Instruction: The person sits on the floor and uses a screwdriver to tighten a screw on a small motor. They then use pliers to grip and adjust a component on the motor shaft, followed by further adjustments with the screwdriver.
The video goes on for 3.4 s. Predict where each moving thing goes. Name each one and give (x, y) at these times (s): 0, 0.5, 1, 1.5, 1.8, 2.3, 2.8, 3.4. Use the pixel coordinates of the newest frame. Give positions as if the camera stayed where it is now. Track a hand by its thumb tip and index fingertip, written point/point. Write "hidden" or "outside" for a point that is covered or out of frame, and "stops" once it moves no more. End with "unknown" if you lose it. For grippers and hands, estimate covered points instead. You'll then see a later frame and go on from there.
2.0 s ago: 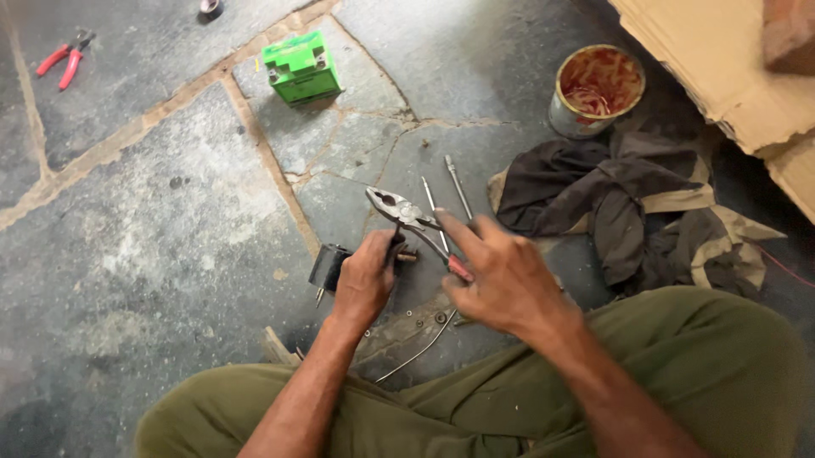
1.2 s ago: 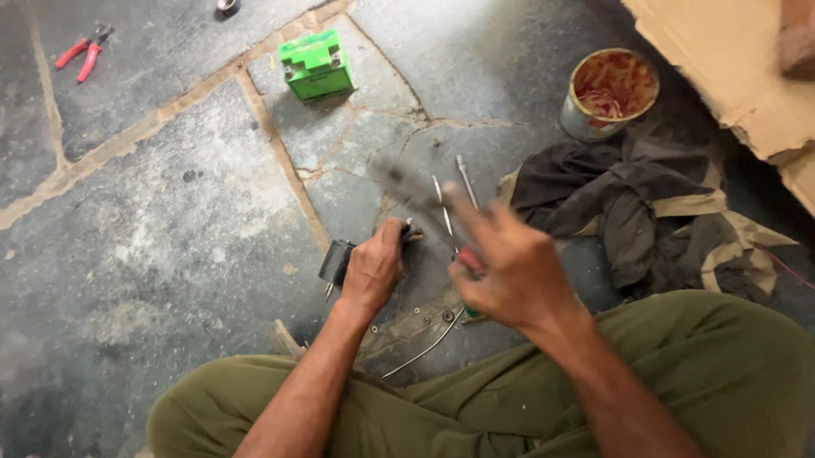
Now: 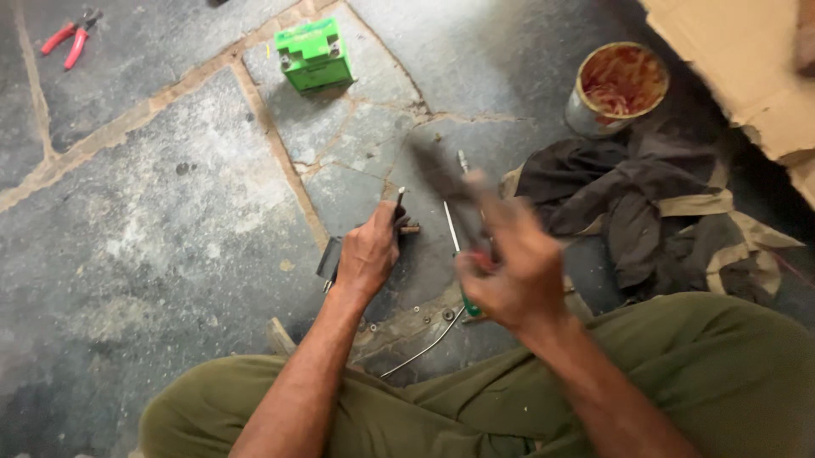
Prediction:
combination pliers with one red grip: (448, 193) (426, 215) (425, 211) (427, 184) (417, 211) (432, 194) (484, 158) (463, 215)
small motor end assembly with copper stud: (401, 226) (401, 228) (398, 227) (396, 226) (393, 230) (397, 231) (397, 237) (386, 241)
long thin metal bolt: (399, 201) (397, 200) (395, 200) (393, 199) (393, 200) (395, 201) (397, 203) (374, 193)
left hand: (390, 222)/(392, 210) (390, 226)/(392, 211) (385, 227)/(390, 208) (386, 227)/(386, 213) (381, 230)/(384, 211) (385, 229)/(389, 211) (383, 231)/(387, 216) (375, 242)/(369, 217)
right hand: (461, 245)/(459, 173) (462, 251)/(448, 183) (460, 257)/(453, 184) (460, 249)/(466, 178) (450, 253)/(439, 185) (464, 244)/(464, 171) (481, 226)/(509, 163) (468, 251)/(486, 229)

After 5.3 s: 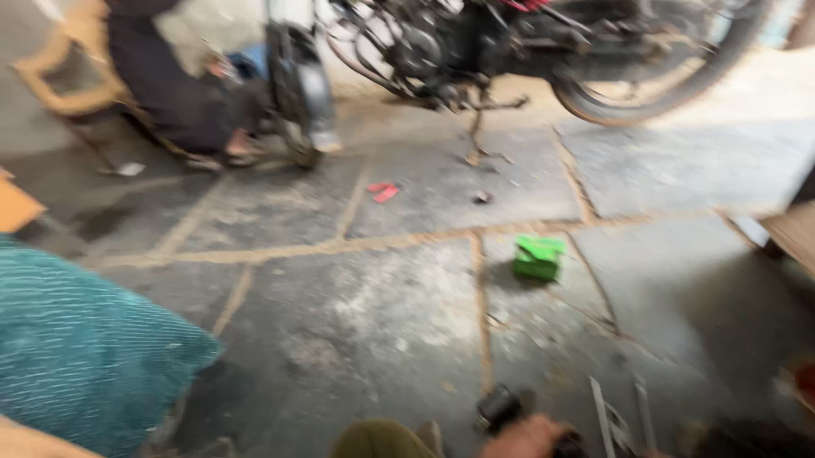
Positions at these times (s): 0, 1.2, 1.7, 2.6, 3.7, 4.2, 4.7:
small motor end assembly with copper stud: (568, 445) (578, 428) (584, 424) (575, 414) hidden hidden hidden
left hand: (566, 450)/(573, 436) (574, 445)/(585, 409) (578, 432)/(599, 403) (580, 431)/(580, 399) unknown
right hand: (633, 443)/(641, 442) (627, 417)/(632, 417) (620, 420)/(626, 417) (633, 404)/(638, 407) unknown

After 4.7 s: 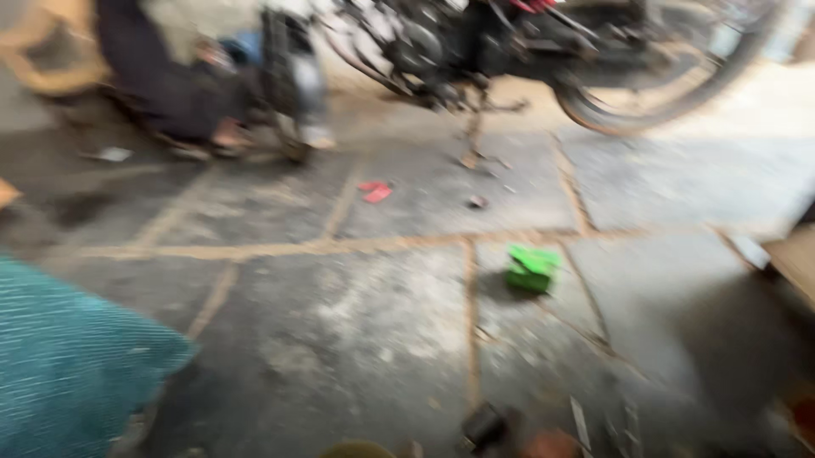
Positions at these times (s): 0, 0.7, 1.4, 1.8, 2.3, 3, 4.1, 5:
combination pliers with one red grip: hidden (702, 430) (629, 437) (639, 428) (633, 437) stops
small motor end assembly with copper stud: hidden (560, 441) hidden hidden hidden (561, 409) (538, 390) (504, 362)
long thin metal bolt: hidden (600, 421) (588, 412) (588, 408) outside (616, 451) (596, 439) (596, 439)
green-handled screwdriver: (581, 427) (581, 427) (581, 427) (581, 427) (581, 427) (581, 427) (601, 451) outside
left hand: (528, 455)/(543, 436) (550, 448)/(561, 431) (548, 433)/(556, 414) (547, 430)/(553, 418) (571, 453)/(572, 431) (587, 440)/(563, 380) (573, 416)/(541, 369) (532, 376)/(510, 360)
right hand: (619, 451)/(641, 431) outside/(697, 443) outside/(672, 441) outside (620, 456)/(630, 445) outside/(593, 450) outside outside

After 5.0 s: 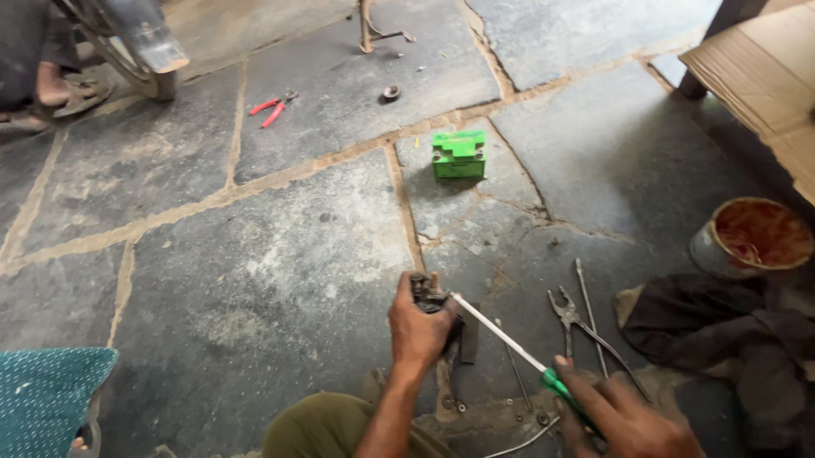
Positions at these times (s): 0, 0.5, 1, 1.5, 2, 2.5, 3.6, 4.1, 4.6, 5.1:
green-handled screwdriver: (535, 364) (517, 372) (520, 373) (519, 370) (507, 377) (538, 337) (504, 369) (496, 380) (495, 379) (503, 388)
left hand: (457, 299)/(433, 288) (454, 299)/(431, 289) (450, 299)/(428, 291) (452, 301)/(431, 291) (435, 312)/(436, 286) (448, 300)/(426, 280) (461, 298)/(426, 285) (455, 297)/(425, 292) (453, 293)/(414, 288) (457, 304)/(431, 282)
right hand: (564, 410)/(554, 354) (539, 416)/(535, 365) (537, 410)/(538, 372) (542, 411)/(542, 371) (527, 398)/(527, 383) (560, 363)/(535, 352) (518, 409)/(510, 362) (509, 396)/(507, 373) (506, 398)/(497, 380) (505, 404)/(501, 368)

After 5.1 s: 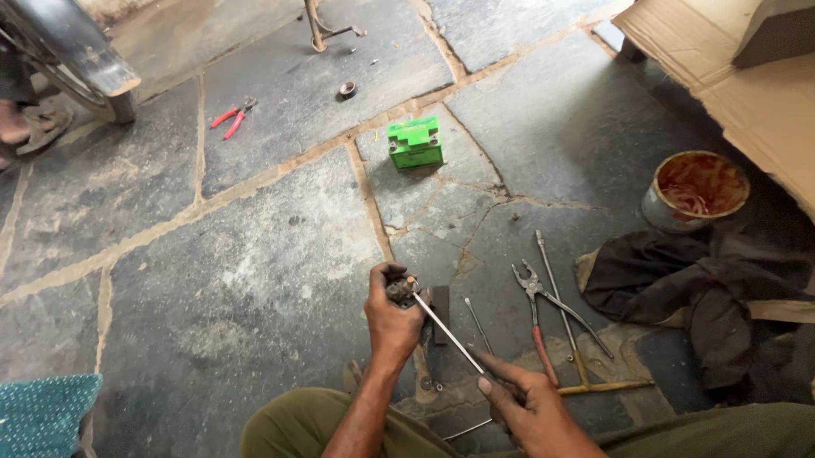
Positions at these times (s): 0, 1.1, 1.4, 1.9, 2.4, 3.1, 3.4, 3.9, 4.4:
small motor end assembly with copper stud: (402, 290) (403, 290) (398, 283) (389, 291) (390, 291) (398, 300) (394, 295) (383, 294) (395, 291)
green-handled screwdriver: (476, 366) (501, 325) (501, 328) (466, 365) (461, 371) (467, 376) (461, 376) (472, 354) (460, 372)
left hand: (428, 291)/(401, 272) (427, 294)/(405, 269) (390, 285)/(397, 257) (355, 264)/(388, 270) (361, 265)/(395, 275) (361, 271)/(401, 287) (357, 272)/(394, 280) (331, 277)/(375, 279) (348, 267)/(390, 284)
right hand: (480, 381)/(476, 348) (503, 350)/(504, 306) (501, 354)/(502, 310) (471, 392)/(473, 357) (475, 380)/(464, 375) (481, 386)/(469, 381) (469, 398)/(464, 360) (478, 382)/(475, 353) (467, 387)/(457, 372)

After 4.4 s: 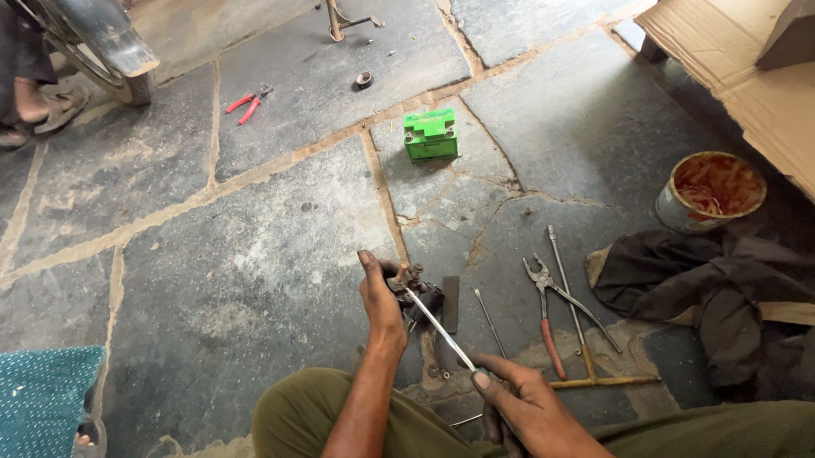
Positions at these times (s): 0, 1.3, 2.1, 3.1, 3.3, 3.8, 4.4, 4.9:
small motor end assembly with copper stud: (405, 281) (407, 285) (404, 282) (409, 282) (410, 285) (395, 278) (397, 282) (388, 286)
green-handled screwdriver: (469, 364) (458, 369) (463, 367) (462, 375) (459, 380) (486, 348) (462, 376) (454, 381)
left hand: (359, 256)/(400, 274) (377, 259)/(400, 271) (380, 260)/(403, 267) (387, 261)/(405, 268) (385, 265)/(403, 268) (377, 266)/(384, 262) (380, 261)/(384, 255) (368, 271)/(382, 266)
right hand: (476, 379)/(466, 364) (467, 387)/(447, 378) (467, 388)/(465, 358) (475, 385)/(457, 380) (474, 385)/(442, 389) (482, 366)/(475, 354) (462, 398)/(461, 369) (458, 403)/(460, 374)

